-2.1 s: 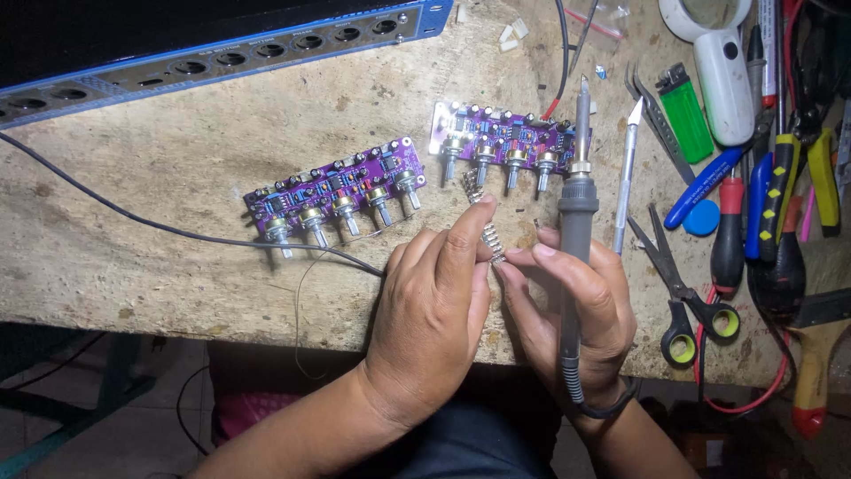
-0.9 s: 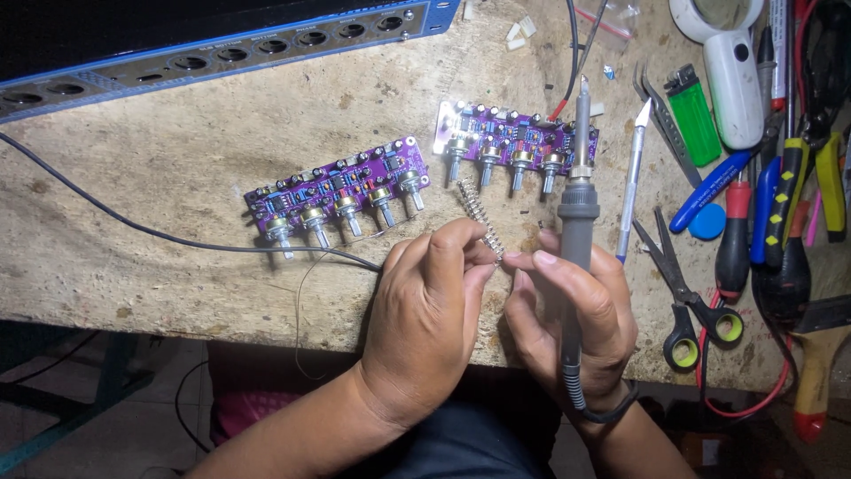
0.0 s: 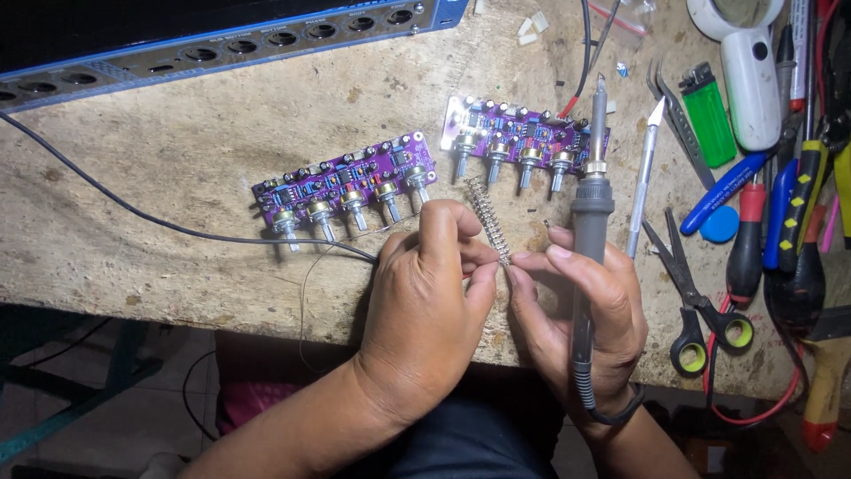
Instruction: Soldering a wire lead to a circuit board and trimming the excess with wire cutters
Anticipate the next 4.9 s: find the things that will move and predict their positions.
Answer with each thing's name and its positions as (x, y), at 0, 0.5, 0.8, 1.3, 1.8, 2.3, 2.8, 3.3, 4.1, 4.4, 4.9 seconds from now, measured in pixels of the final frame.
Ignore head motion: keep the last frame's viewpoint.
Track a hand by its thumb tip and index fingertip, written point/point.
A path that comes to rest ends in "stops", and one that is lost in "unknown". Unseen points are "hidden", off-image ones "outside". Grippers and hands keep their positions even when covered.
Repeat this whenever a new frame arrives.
grey soldering iron: (589, 230) (590, 232) (587, 230) (591, 228) (587, 221) (590, 217) (687, 356) (633, 337) (620, 336) stops
left hand: (483, 265)/(470, 236) (484, 266)/(470, 233) (484, 264)/(473, 230) (474, 261)/(475, 216) (478, 262)/(475, 216) (478, 260)/(470, 209) (461, 245)/(461, 205) (469, 254)/(464, 208) (464, 247)/(460, 208) stops
right hand: (516, 272)/(558, 255) (518, 270)/(557, 256) (514, 272)/(554, 256) (515, 269)/(558, 251) (509, 265)/(556, 234) (510, 264)/(558, 232) (695, 411)/(717, 348) (637, 377)/(642, 330) (620, 373)/(629, 334) stops

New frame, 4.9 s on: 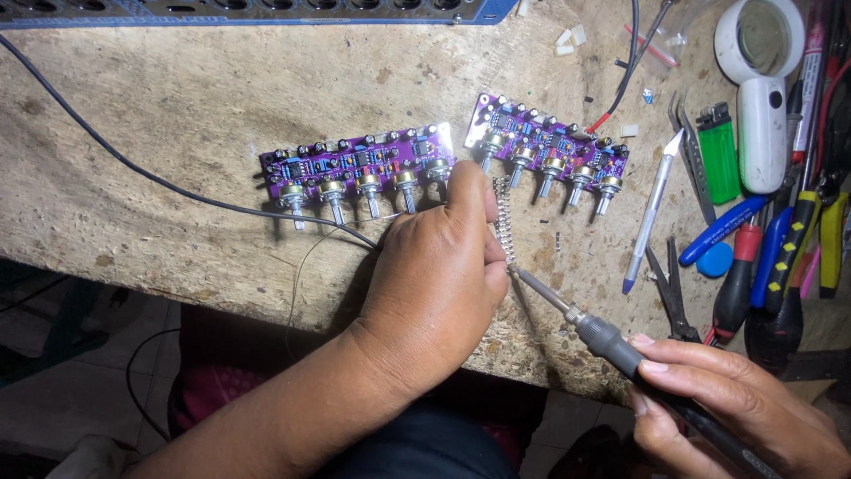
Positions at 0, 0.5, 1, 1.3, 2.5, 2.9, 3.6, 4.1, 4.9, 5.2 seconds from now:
grey soldering iron: (628, 359) (632, 358) (632, 358) (680, 366) (660, 348) (662, 345) (666, 327) (661, 328) stops
right hand: (627, 397)/(639, 357) (643, 399)/(651, 352) (641, 402)/(652, 350) (686, 420)/(711, 365) (650, 360)/(667, 326) (650, 361)/(667, 325) (657, 336)/(672, 305) (643, 346)/(658, 310) (646, 341)/(656, 305) (642, 344)/(650, 306)

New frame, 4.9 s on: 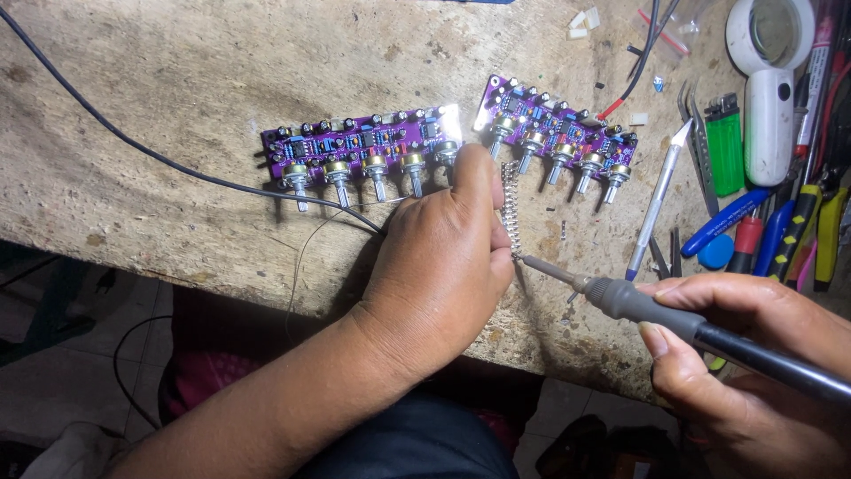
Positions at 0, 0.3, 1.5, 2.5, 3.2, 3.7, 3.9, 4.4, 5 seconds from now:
grey soldering iron: (668, 317) (666, 317) (661, 313) (665, 315) (666, 304) (665, 304) (664, 306) (663, 316) (739, 343)
left hand: (476, 229)/(488, 195) (477, 232)/(489, 197) (475, 229)/(487, 197) (478, 229)/(489, 197) (481, 252)/(491, 212) (484, 253)/(492, 217) (489, 251)/(494, 216) (485, 241)/(490, 213) (490, 251)/(494, 216)
right hand: (652, 329)/(663, 294) (649, 333)/(658, 295) (641, 326)/(647, 290) (648, 332)/(659, 293) (647, 320)/(656, 286) (644, 317)/(650, 281) (644, 320)/(650, 282) (641, 328)/(650, 294) (753, 386)/(772, 332)

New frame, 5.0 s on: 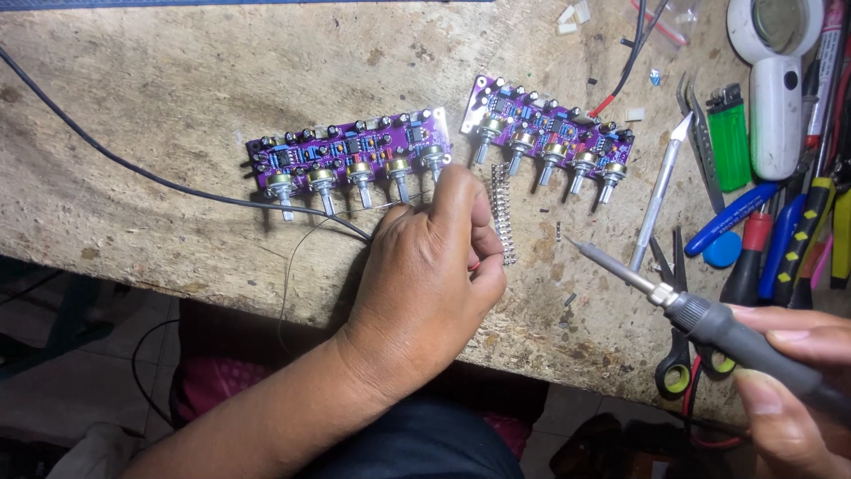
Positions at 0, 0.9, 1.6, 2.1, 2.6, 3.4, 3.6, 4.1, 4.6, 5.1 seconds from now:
grey soldering iron: (742, 346) (685, 321) (610, 259) (629, 272) (641, 284) (619, 310) (620, 312) (594, 311) (598, 305) (594, 291)
strip of metal connector terminals: (503, 214) (508, 217) (514, 223) (530, 242) (556, 277) (546, 283) (546, 283) (522, 272) (520, 259) (518, 254)
black cable with red-sleeved end: (206, 196) (212, 195) (207, 197) (200, 197) (189, 190) (188, 193) (195, 181) (198, 184) (208, 170) (206, 164)
left hand: (478, 254)/(479, 220) (493, 270)/(500, 225) (488, 279)/(502, 237) (480, 296)/(500, 257) (486, 306)/(494, 274) (463, 301)/(493, 305) (484, 307)/(497, 306) (483, 319)/(503, 300) (509, 294)/(491, 297) (512, 297)/(495, 287)
right hand: (757, 392)/(777, 335) (681, 360)/(727, 342) (509, 307)/(570, 285) (520, 310)/(583, 301) (533, 313)/(602, 317) (512, 345)/(579, 351) (523, 338)/(580, 353) (513, 332)/(556, 336) (530, 318)/(558, 323) (527, 315)/(552, 309)

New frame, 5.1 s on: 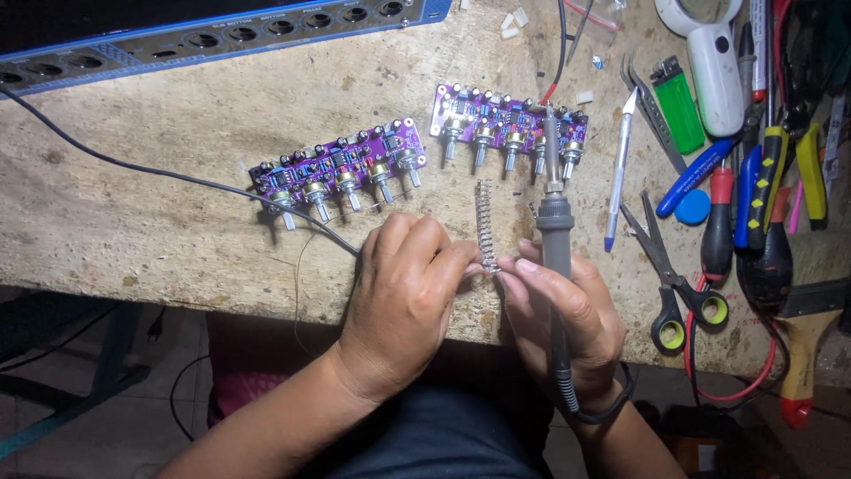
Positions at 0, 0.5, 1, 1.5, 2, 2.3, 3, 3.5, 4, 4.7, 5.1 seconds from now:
grey soldering iron: (556, 250) (559, 246) (567, 249) (550, 251) (545, 245) (545, 251) (539, 248) (538, 249) (579, 251) (630, 298) (626, 337)
strip of metal connector terminals: (485, 228) (480, 225) (480, 224) (479, 224) (484, 219) (480, 222) (476, 227) (470, 221) (461, 216) stops
black cable with red-sleeved end: (210, 184) (213, 187) (211, 189) (207, 197) (206, 200) (204, 189) (211, 196) (211, 197) (203, 197) (203, 197) (218, 202)
thin solder wire: (298, 263) (298, 263) (298, 263) (298, 263) (298, 263) (298, 263) (298, 263) (298, 263) (366, 220) hidden hidden
left hand: (484, 265)/(470, 260) (480, 257)/(475, 259) (478, 261)/(470, 277) (488, 262)/(487, 261) (493, 258)/(477, 272) (492, 270)/(487, 269) (482, 271)/(473, 278) (474, 270)/(489, 234) (333, 238)/(325, 235) (428, 287)/(427, 278) (454, 283)/(457, 265)
right hand: (504, 282)/(520, 271) (505, 274)/(523, 263) (509, 264)/(530, 270) (513, 261)/(523, 266) (520, 261)/(520, 257) (523, 253)/(517, 250) (506, 271)/(514, 264) (497, 279)/(510, 268) (557, 299)/(600, 255) (647, 315)/(658, 293) (621, 359)/(647, 336)

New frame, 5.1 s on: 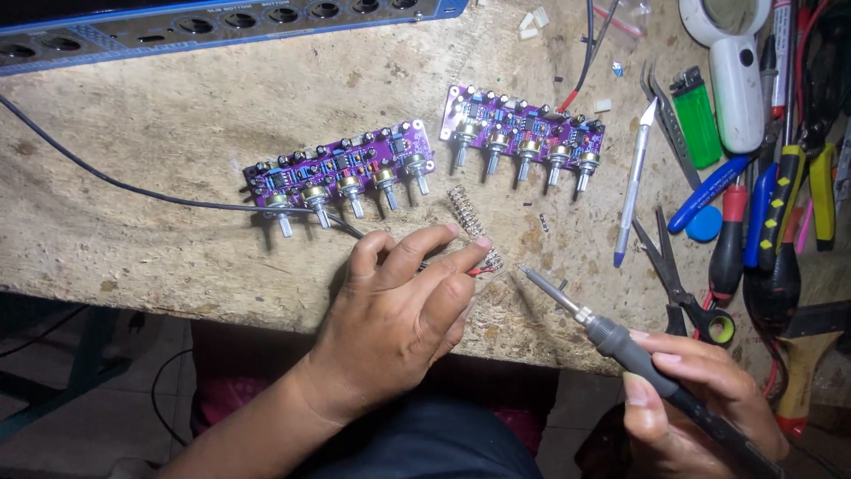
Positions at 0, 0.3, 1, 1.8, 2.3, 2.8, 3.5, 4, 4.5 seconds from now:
grey soldering iron: (638, 359) (628, 360) (617, 362) (618, 356) (683, 295) (587, 261) (568, 280) (579, 253) (581, 243)
black cable with red-sleeved end: (210, 205) (213, 208) (216, 207) (216, 205) (216, 201) (205, 208) (193, 201) (200, 200) (205, 202)
thin solder wire: hidden hidden hidden hidden hidden (500, 300) (479, 308) (502, 296) (519, 291)
left hand: (464, 302)/(469, 282) (459, 312)/(465, 276) (460, 305)/(464, 276) (456, 317)/(461, 281) (461, 317)/(456, 293) (466, 271)/(472, 273) (498, 297)/(494, 279) (484, 278)/(481, 275) (480, 275)/(480, 268)
right hand: (631, 381)/(661, 361) (623, 385)/(648, 361) (609, 391)/(633, 360) (616, 391)/(631, 357) (702, 321)/(636, 297) (515, 287)/(555, 294) (531, 312)/(544, 275) (514, 282)/(550, 283) (519, 275)/(552, 272)

